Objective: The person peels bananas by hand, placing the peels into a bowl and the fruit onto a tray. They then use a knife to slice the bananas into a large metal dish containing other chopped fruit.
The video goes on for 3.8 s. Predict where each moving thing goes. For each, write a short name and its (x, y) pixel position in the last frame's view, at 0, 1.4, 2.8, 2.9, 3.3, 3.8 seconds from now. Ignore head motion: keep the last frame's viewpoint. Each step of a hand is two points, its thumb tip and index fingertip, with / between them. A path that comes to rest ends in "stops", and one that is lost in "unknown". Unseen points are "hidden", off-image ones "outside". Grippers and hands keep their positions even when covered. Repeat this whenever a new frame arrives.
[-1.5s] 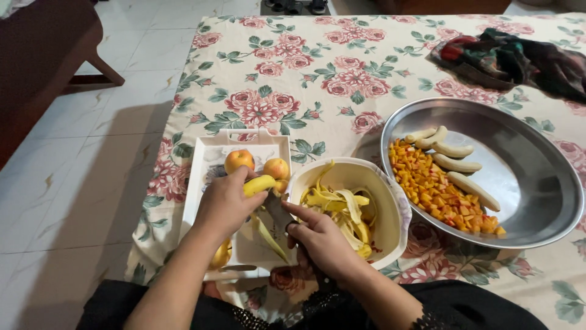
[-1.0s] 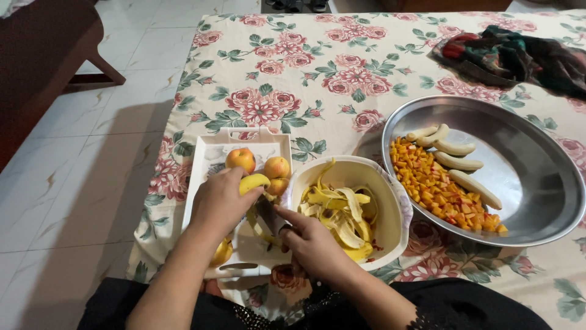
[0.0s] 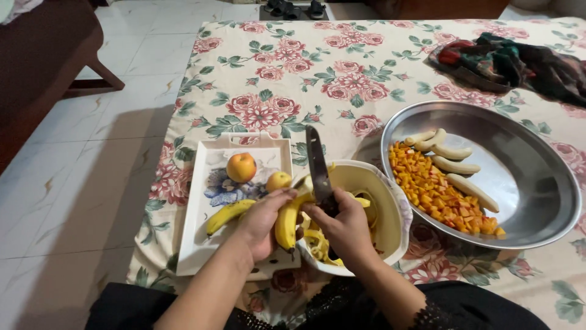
kitchen knife with black handle: (322, 188) (338, 184) (335, 183) (334, 183) (337, 179) (362, 173)
curved banana: (287, 218) (277, 193) (318, 231) (318, 232) (289, 195) (261, 179)
left hand: (288, 192)/(299, 192) (266, 177)/(264, 174) (315, 219)/(325, 214) (316, 219)/(325, 215) (291, 195)/(288, 185) (260, 180)/(245, 166)
right hand: (306, 207)/(314, 204) (322, 213)/(345, 208) (331, 198)/(351, 203) (329, 198)/(348, 201) (333, 194)/(347, 198) (357, 187)/(378, 200)

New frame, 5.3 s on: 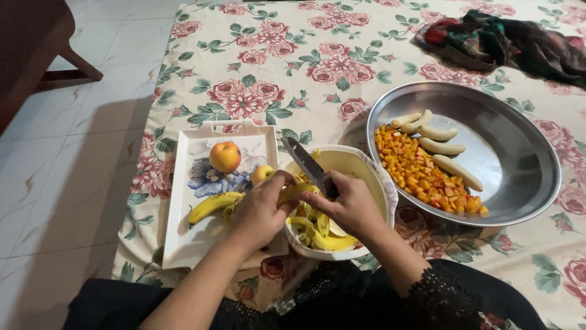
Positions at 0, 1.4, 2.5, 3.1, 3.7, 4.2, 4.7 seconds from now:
kitchen knife with black handle: (313, 171) (327, 168) (313, 171) (321, 169) (346, 158) (325, 167) (313, 172)
curved banana: (291, 193) (287, 216) (284, 211) (250, 180) (232, 174) (276, 205) (279, 208)
left hand: (291, 203)/(291, 183) (292, 203)/(304, 204) (289, 191)/(300, 196) (236, 161)/(241, 161) (214, 149)/(236, 150) (276, 182)/(285, 196) (281, 186)/(293, 197)
right hand: (304, 197)/(321, 193) (317, 195)/(330, 188) (314, 189)/(317, 200) (319, 181)/(332, 199) (337, 178)/(363, 181) (315, 185)/(326, 187) (311, 189)/(311, 196)

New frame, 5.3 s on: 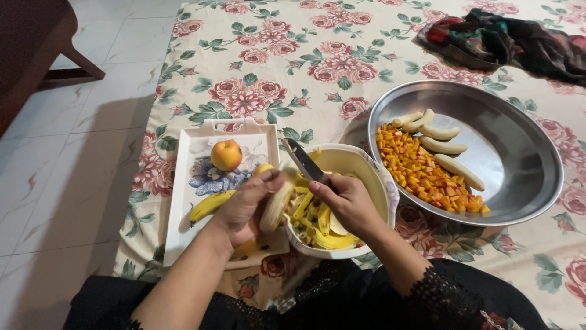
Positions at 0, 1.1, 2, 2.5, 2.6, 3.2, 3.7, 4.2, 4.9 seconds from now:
kitchen knife with black handle: (311, 171) (353, 159) (354, 183) (338, 161) (336, 162) (327, 167) (311, 172) (355, 167) (339, 175)
curved banana: (277, 202) (260, 170) (314, 191) (306, 182) (305, 182) (298, 181) (309, 168) (304, 166) (309, 202)
left hand: (279, 178)/(288, 177) (237, 159)/(249, 154) (287, 189)/(297, 184) (277, 183)/(290, 181) (278, 182)/(290, 181) (278, 180)/(290, 177) (286, 183)/(293, 174) (291, 189)/(294, 171) (299, 194)/(311, 191)
right hand: (313, 185)/(314, 193) (351, 171)/(370, 186) (339, 164)/(335, 167) (322, 186)/(335, 183) (321, 188)/(338, 189) (315, 185)/(329, 183) (306, 188)/(328, 194) (343, 162)/(337, 167) (323, 180)/(321, 179)

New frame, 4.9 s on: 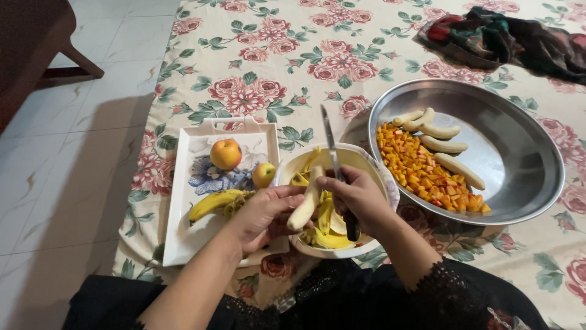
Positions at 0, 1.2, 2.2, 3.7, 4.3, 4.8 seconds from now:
kitchen knife with black handle: (339, 174) (309, 175) (322, 162) (315, 169) (297, 183) (290, 192)
curved banana: (309, 202) (297, 192) (285, 183) (299, 203) (295, 196) (293, 193)
left hand: (299, 194)/(310, 191) (288, 187)/(298, 184) (285, 185)/(293, 176) (292, 188)/(306, 186) (284, 183)/(300, 185) (282, 186)/(294, 186)
right hand: (323, 180)/(321, 179) (308, 192)/(322, 197) (324, 176)/(327, 191) (313, 184)/(329, 187) (302, 197)/(315, 213) (299, 205)/(315, 225)

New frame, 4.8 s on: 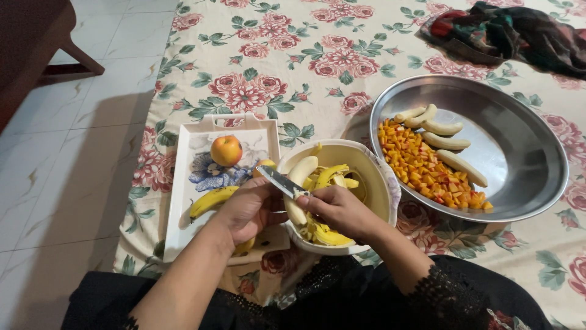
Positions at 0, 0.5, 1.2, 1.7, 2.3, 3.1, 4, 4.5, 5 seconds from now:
kitchen knife with black handle: (291, 188) (288, 193) (316, 169) (303, 173) (368, 171) (443, 178) (350, 181) (485, 156) (425, 151)
curved banana: (295, 189) (292, 182) (290, 174) (290, 177) (278, 174) (289, 181) (306, 175) (457, 148) (481, 143)
left hand: (284, 181)/(295, 182) (278, 175)/(284, 177) (276, 171)/(284, 172) (277, 173)/(287, 174) (268, 175)/(275, 174) (278, 180)/(285, 174) (300, 183)/(299, 172) (285, 174)/(287, 167) (272, 184)/(279, 167)
right hand: (301, 200)/(316, 221) (300, 206)/(316, 225) (301, 200)/(318, 185) (298, 194)/(308, 196) (402, 183)/(384, 170) (478, 187)/(455, 178) (332, 185)/(326, 180) (470, 151)/(463, 152) (408, 155)/(411, 151)

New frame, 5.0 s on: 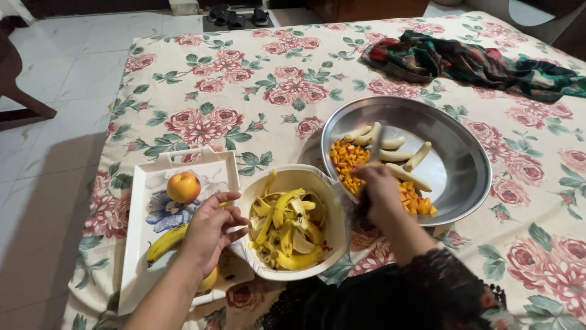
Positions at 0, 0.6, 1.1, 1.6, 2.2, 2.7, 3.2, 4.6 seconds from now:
kitchen knife with black handle: (372, 167) (294, 204) (389, 148) (417, 170) (431, 157) (320, 193) (307, 183) (328, 175)
long peeled banana: (409, 178) (409, 178) (409, 178) (398, 172) (394, 168) (268, 221) (253, 211) (241, 208)
yellow banana with bunch stalk: (168, 240) (168, 240) (146, 252) (158, 242) (162, 243) (172, 238) stops
left hand: (230, 215)/(237, 198) (187, 195)/(191, 191) (221, 204)/(222, 194) (226, 205)/(227, 196) (236, 205)/(236, 195) (271, 227)/(277, 211) (238, 202)/(253, 220) (234, 200)/(252, 211)
right hand: (358, 172)/(360, 168) (296, 200)/(289, 202) (378, 171)/(392, 160) (412, 183)/(421, 180) (414, 166)/(417, 173) (309, 190)/(307, 206) (292, 203)/(298, 199) (344, 193)/(341, 176)

